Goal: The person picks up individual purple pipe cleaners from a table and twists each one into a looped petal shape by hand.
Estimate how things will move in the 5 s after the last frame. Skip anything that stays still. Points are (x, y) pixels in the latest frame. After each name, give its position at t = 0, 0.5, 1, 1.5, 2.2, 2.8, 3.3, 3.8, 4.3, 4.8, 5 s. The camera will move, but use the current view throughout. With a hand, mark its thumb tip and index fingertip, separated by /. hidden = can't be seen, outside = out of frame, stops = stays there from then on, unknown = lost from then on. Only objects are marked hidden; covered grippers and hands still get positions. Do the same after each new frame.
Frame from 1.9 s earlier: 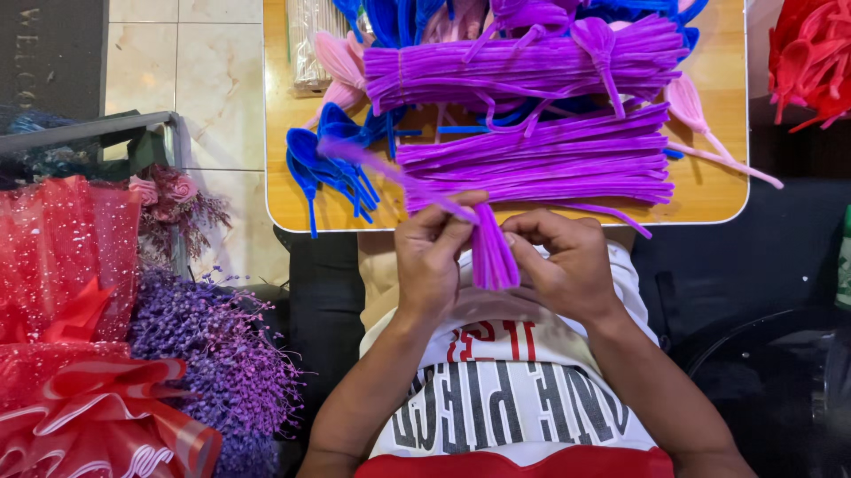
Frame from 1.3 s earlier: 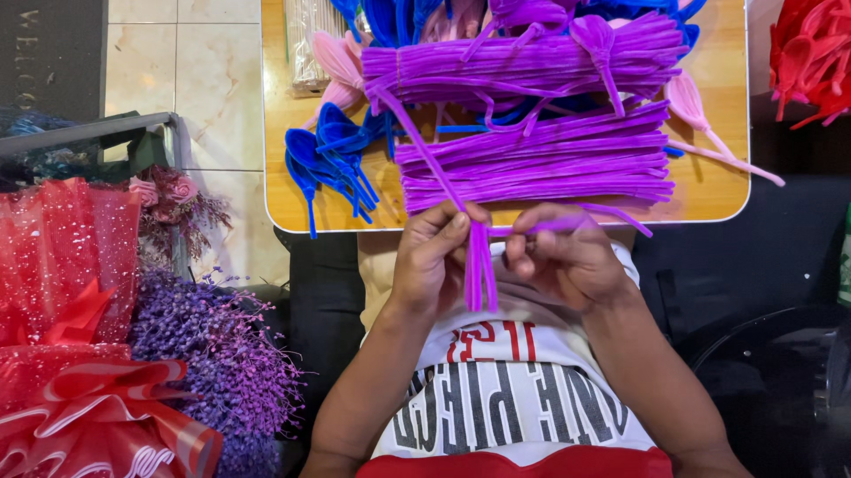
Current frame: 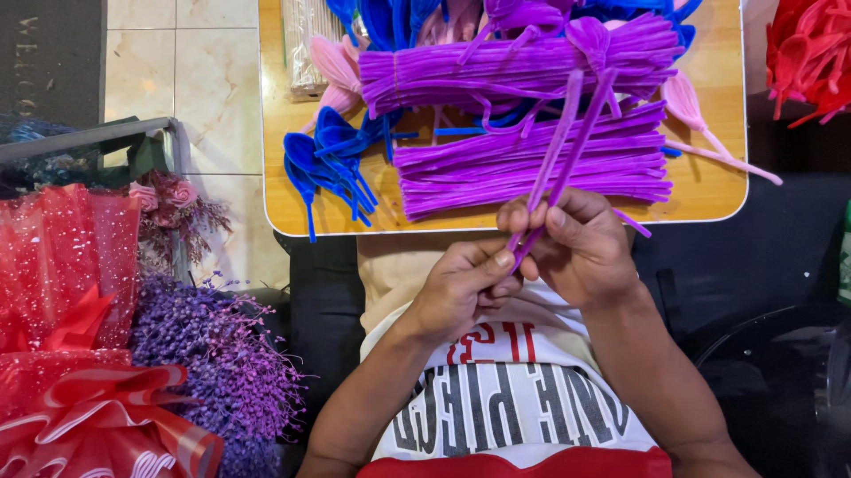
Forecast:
purple pipe cleaner petal: (517, 250) (522, 248) (525, 254) (518, 248) (514, 281) (511, 246) (501, 277) (509, 243) (485, 247) (446, 222) (439, 222)
left hand: (511, 250)/(524, 271) (510, 248)/(525, 272) (521, 259)/(535, 272) (507, 252)/(516, 271) (507, 277)/(512, 304) (503, 255)/(504, 258) (498, 268)/(514, 299) (510, 257)/(504, 255) (491, 242)/(490, 240) (433, 205)/(436, 208) (421, 205)/(424, 203)
right hand: (550, 208)/(532, 219) (567, 208)/(552, 221) (567, 217)/(553, 230) (560, 239)/(543, 232) (520, 279)/(513, 280) (508, 244)/(528, 251) (498, 276)/(504, 271) (510, 249)/(514, 247) (529, 221)/(528, 217) (535, 229)/(536, 231) (516, 254)/(509, 260)

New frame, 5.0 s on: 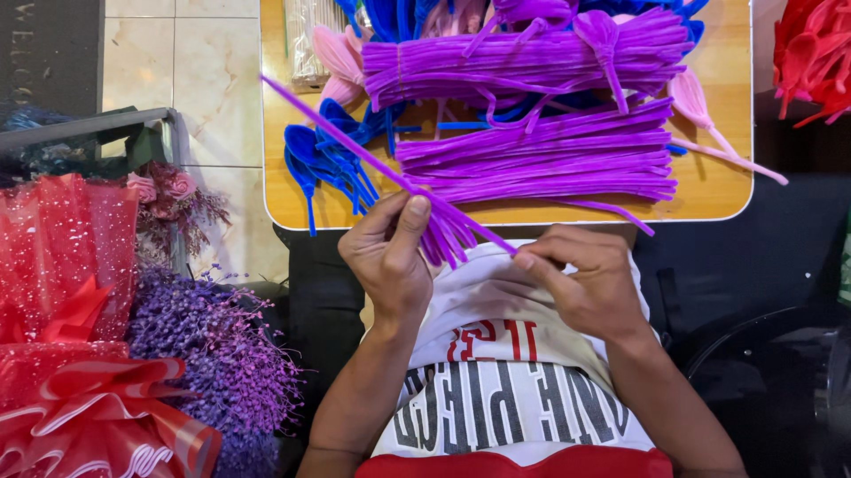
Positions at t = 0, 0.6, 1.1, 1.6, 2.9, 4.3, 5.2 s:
purple pipe cleaner petal: (440, 219) (482, 237) (486, 247) (483, 250) (496, 242) (490, 230) (511, 241)
left hand: (422, 201)/(425, 199) (482, 221)/(480, 219) (490, 232)/(488, 237) (484, 237)/(480, 247) (488, 245)/(486, 235) (486, 202)/(476, 229) (505, 241)/(498, 251)
right hand: (517, 251)/(511, 257) (500, 236)/(477, 217) (494, 237)/(492, 250) (502, 249)/(498, 260) (495, 263)/(510, 290) (492, 252)/(502, 295) (503, 262)/(523, 300)

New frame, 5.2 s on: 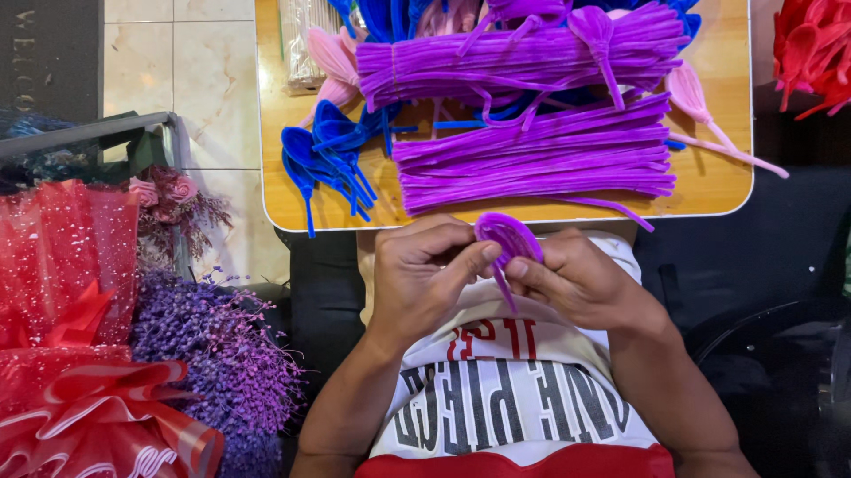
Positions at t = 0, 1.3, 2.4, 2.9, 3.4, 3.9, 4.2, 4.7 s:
purple pipe cleaner petal: (508, 240) (493, 247) (501, 272) (500, 266) (499, 261) (499, 253) (483, 247) (479, 252)
left hand: (501, 241)/(495, 251) (468, 207)/(477, 236) (499, 265)/(484, 285) (491, 261)/(484, 279) (494, 255)/(501, 264) (494, 246)/(499, 260) stops
right hand: (501, 262)/(521, 299) (512, 260)/(521, 302) (506, 278)/(531, 295) (506, 262)/(497, 262) (504, 262)/(496, 259) (503, 256)/(492, 249) (507, 248)/(497, 250) (505, 243)/(499, 243)

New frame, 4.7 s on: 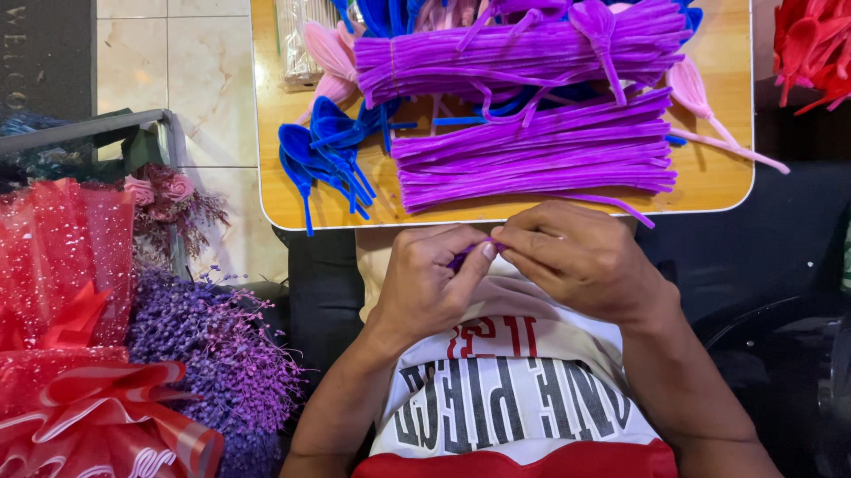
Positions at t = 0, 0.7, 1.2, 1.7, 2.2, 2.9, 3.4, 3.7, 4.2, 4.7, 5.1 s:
purple pipe cleaner petal: (479, 250) (496, 246) (491, 235) (528, 278) (495, 244) (526, 277) (498, 243) (509, 252) (513, 254) (477, 245) (483, 252)
left hand: (494, 241)/(496, 256) (487, 245)/(495, 259) (484, 241)/(486, 243) (506, 290)/(516, 295) (491, 249)/(501, 249) (523, 285)/(527, 280) (492, 246)/(503, 227) (506, 253)/(508, 250) (498, 260)/(510, 241) (491, 240)/(500, 235) (494, 250)/(505, 248)
right hand: (504, 241)/(499, 240) (528, 251)/(519, 222) (553, 233)/(549, 221) (528, 250)/(531, 249) (499, 264)/(500, 268) (526, 243)/(534, 255) (501, 263)/(503, 269) (513, 244)/(523, 251) (514, 241)/(538, 264) (503, 241)/(501, 241) (512, 260)/(502, 250)

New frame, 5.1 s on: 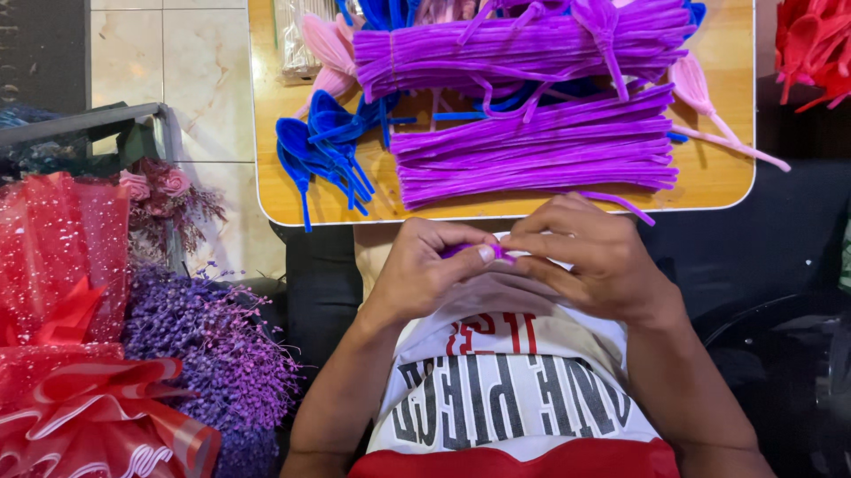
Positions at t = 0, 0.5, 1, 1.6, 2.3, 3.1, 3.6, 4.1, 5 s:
purple pipe cleaner petal: (484, 250) (478, 246) (484, 250) (476, 230) (490, 247) (500, 229) (496, 230) (499, 222) (511, 230)
left hand: (495, 248)/(506, 246) (494, 249)/(502, 245) (508, 248)/(508, 241) (485, 223)/(464, 191) (499, 215)/(502, 208) (490, 232)/(501, 228) (493, 242)/(499, 234) (500, 245)/(501, 243) (498, 250)/(494, 269)
right hand: (513, 258)/(504, 248) (519, 241)/(515, 231) (513, 242)/(514, 247) (490, 261)/(482, 250) (485, 254)/(487, 271) (505, 229)/(506, 225) (498, 241)/(502, 230) (495, 234)/(501, 204) (497, 208)/(503, 237)

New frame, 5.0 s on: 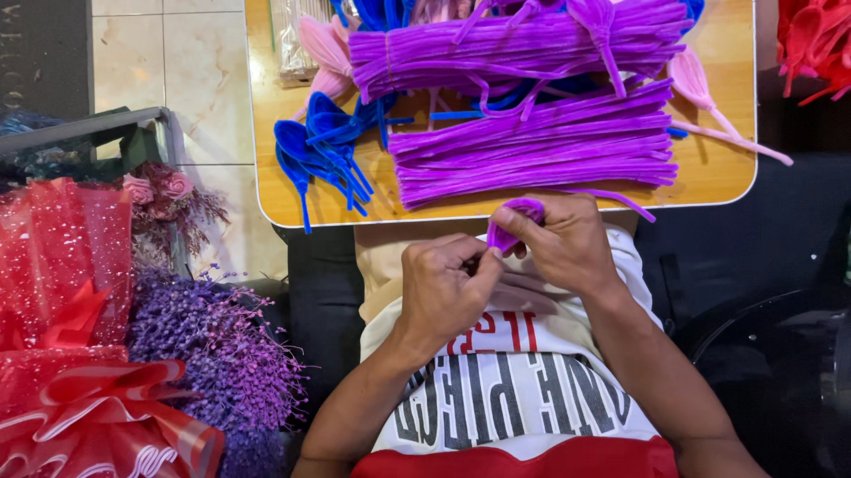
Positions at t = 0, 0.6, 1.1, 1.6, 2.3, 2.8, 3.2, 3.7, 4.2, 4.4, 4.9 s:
purple pipe cleaner petal: (508, 228) (510, 220) (509, 238) (501, 234) (490, 251) (495, 238) (495, 238) (502, 281) (513, 300) (502, 250) (492, 247)
left hand: (496, 250)/(492, 269) (497, 252)/(491, 273) (497, 251)/(489, 274) (492, 245)/(488, 265) (492, 233)/(497, 253) (504, 246)/(501, 267) (507, 237)/(505, 256) (520, 247)/(522, 266) (531, 267)/(519, 290) (506, 224)/(509, 217) (499, 211)/(499, 219)
right hand: (495, 207)/(501, 236) (535, 179)/(509, 194) (489, 226)/(491, 216) (498, 207)/(495, 199) (501, 222)/(490, 215) (493, 238)/(491, 216) (506, 223)/(497, 216) (514, 235)/(486, 229) (527, 257)/(513, 259) (506, 242)/(487, 218) (487, 240)/(494, 265)

